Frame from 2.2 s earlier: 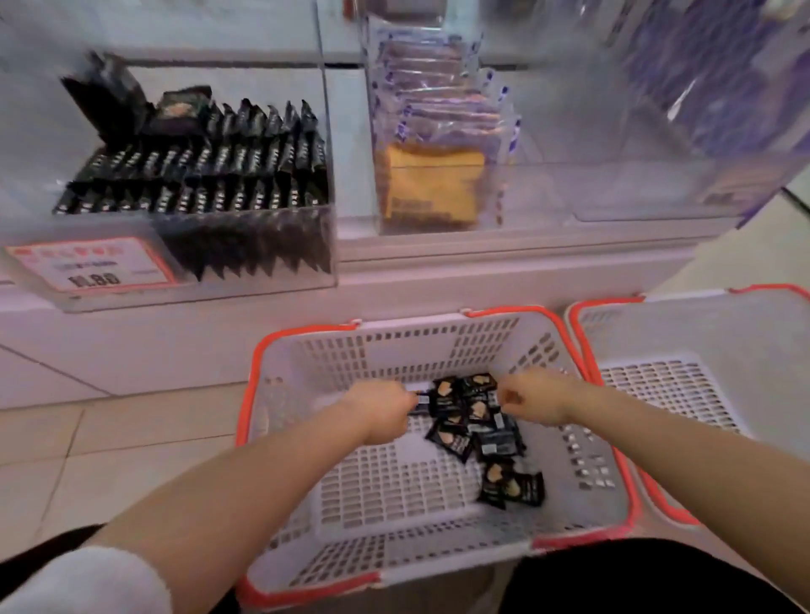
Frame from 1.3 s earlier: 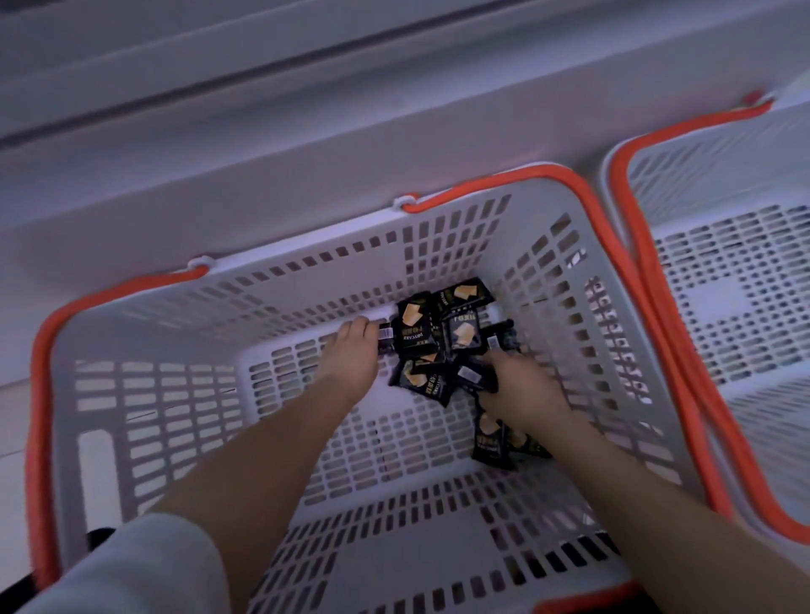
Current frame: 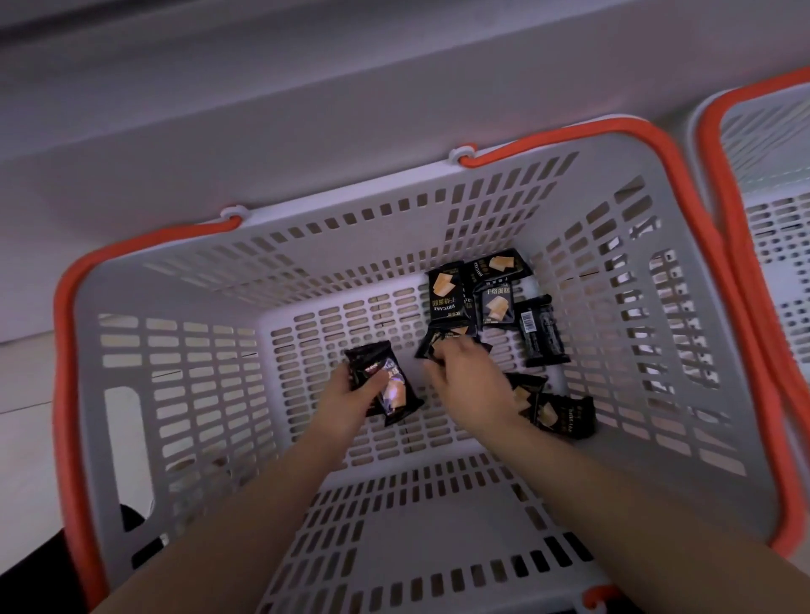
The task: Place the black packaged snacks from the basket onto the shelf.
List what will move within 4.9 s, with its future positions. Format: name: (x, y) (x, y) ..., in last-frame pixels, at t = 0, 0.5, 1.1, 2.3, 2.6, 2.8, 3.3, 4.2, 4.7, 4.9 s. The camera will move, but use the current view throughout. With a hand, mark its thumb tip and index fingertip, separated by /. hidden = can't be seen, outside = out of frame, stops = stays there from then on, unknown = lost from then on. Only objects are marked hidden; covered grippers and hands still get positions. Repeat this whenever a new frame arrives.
bunch of black snack packets: (383, 381) (357, 390) (375, 383) hidden hidden hidden hidden hidden hidden hidden
left hand: (384, 367)/(377, 356) (352, 373)/(342, 360) (365, 335)/(384, 338) unknown
right hand: (427, 354)/(437, 352) (461, 368)/(462, 329) (440, 382)/(373, 333) unknown

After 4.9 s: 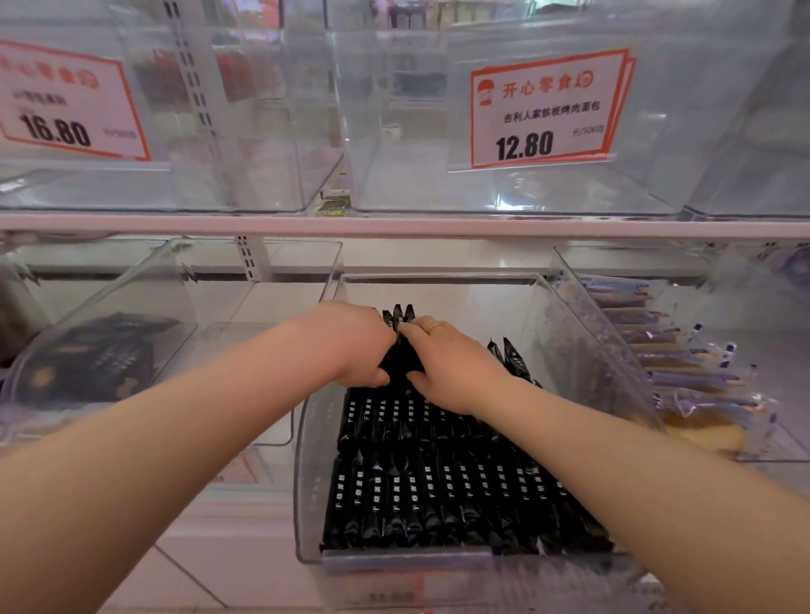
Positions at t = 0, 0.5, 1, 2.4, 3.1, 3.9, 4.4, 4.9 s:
left hand: (391, 366)/(383, 342) (549, 500)/(525, 471) outside outside outside outside outside outside
right hand: (408, 368)/(397, 324) (633, 554)/(618, 556) outside outside outside outside outside outside

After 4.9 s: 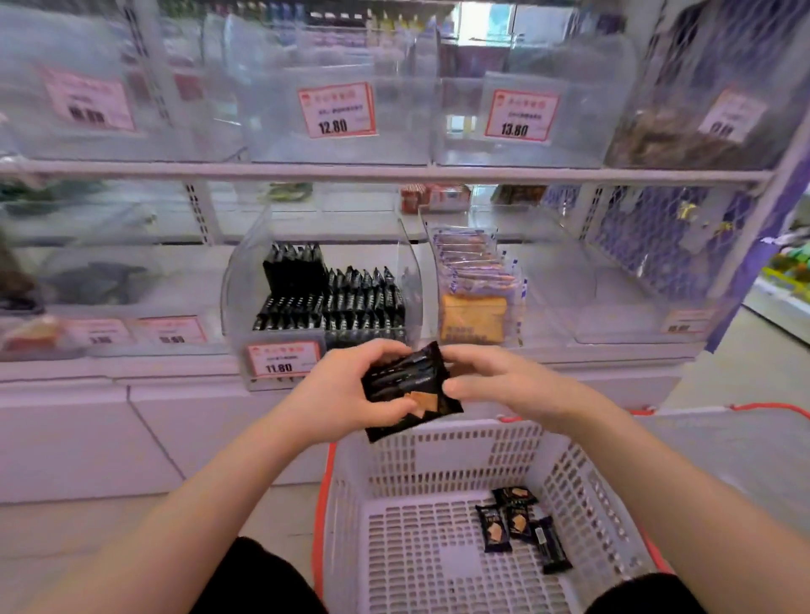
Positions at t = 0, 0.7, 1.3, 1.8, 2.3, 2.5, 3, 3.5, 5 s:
bunch of black snack packets: (410, 390) (348, 262) (338, 268) (337, 265) (335, 270) stops
bunch of black snack packets: (516, 524) (516, 524) (516, 524) (516, 524) (516, 524) (516, 524) (516, 524) (516, 524) (497, 537)
left hand: (413, 406)/(420, 355) (332, 265)/(320, 219) (331, 276)/(328, 260) (331, 264)/(327, 248) (323, 278)/(333, 262) (316, 275)/(329, 258) (401, 321)/(400, 316) (479, 505)/(473, 509) (489, 524)/(481, 521)
right hand: (433, 394)/(410, 356) (338, 268)/(360, 254) (325, 287)/(352, 262) (337, 278)/(339, 250) (347, 271)/(340, 258) (345, 276)/(339, 261) (415, 347)/(412, 350) (527, 514)/(541, 519) (497, 540)/(494, 529)

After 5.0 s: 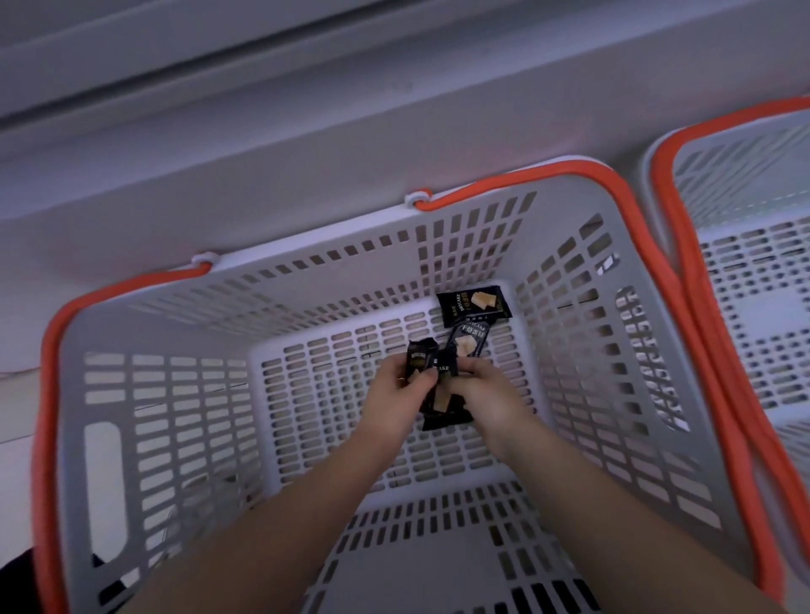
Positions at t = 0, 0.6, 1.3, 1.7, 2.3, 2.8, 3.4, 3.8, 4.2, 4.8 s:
bunch of black snack packets: (438, 382) (368, 383) (390, 352) (288, 413) (318, 400) (321, 364) hidden hidden hidden hidden
single black snack packet: (467, 342) (467, 342) (467, 342) (467, 342) (455, 376) (439, 378) hidden hidden hidden hidden
left hand: (427, 364)/(417, 356) (385, 374)/(372, 369) (384, 339)/(383, 326) (330, 379)/(303, 345) (338, 392)/(316, 375) (343, 354)/(324, 330) unknown
right hand: (439, 385)/(435, 369) (473, 318)/(467, 289) (392, 362)/(415, 319) (331, 431)/(288, 367) (487, 375)/(462, 337) (443, 393)/(437, 355) unknown

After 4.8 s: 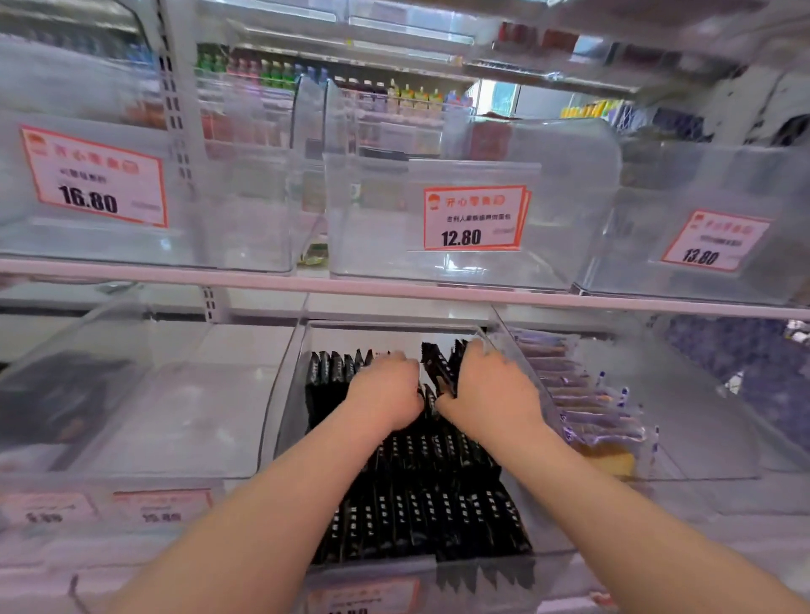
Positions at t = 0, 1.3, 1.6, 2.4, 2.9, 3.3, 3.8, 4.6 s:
bunch of black snack packets: (445, 367) (440, 382) (433, 386) (445, 382) (438, 382) (433, 386) (469, 398) (469, 398)
left hand: (419, 389)/(411, 371) (444, 397)/(426, 361) (429, 411)/(409, 353) (425, 400)/(413, 349) (432, 393)/(416, 359) (417, 405)/(412, 351) (452, 550)/(434, 494) (323, 539)/(333, 488)
right hand: (439, 386)/(471, 353) (460, 396)/(443, 368) (444, 414)/(436, 375) (469, 391)/(459, 377) (454, 411)/(437, 369) (444, 417)/(428, 365) (492, 499)/(474, 479) (416, 568)/(414, 501)

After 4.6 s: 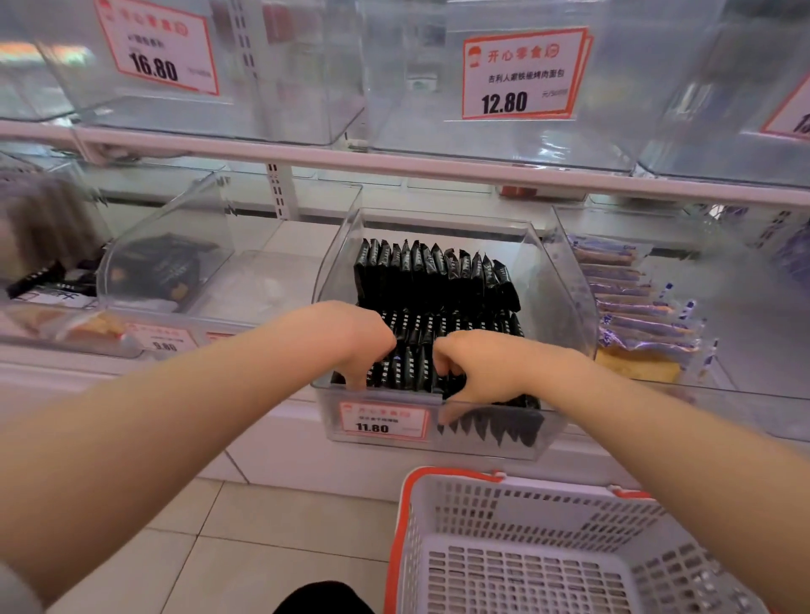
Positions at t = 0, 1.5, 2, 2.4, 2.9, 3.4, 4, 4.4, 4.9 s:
bunch of black snack packets: (487, 284) (487, 284) (487, 284) (487, 284) (487, 284) (487, 284) (502, 249) (494, 249) (485, 245)
clear plastic snack bin: (443, 335) (442, 332) (444, 333) (442, 337) (451, 300) (461, 306) (459, 296) stops
left hand: (362, 388)/(374, 354) (367, 367)/(369, 339) (427, 384)/(431, 351) (433, 355)/(429, 358) (440, 324)/(420, 321) (438, 355)/(423, 347) (468, 274)/(471, 250) (483, 267)/(488, 234) (478, 261)/(478, 231)
right hand: (435, 419)/(441, 371) (414, 371)/(410, 346) (463, 396)/(468, 365) (470, 403)/(482, 402) (505, 337)/(520, 337) (507, 359)/(513, 362) (509, 273)/(525, 259) (497, 273)/(513, 258) (484, 279)/(497, 240)

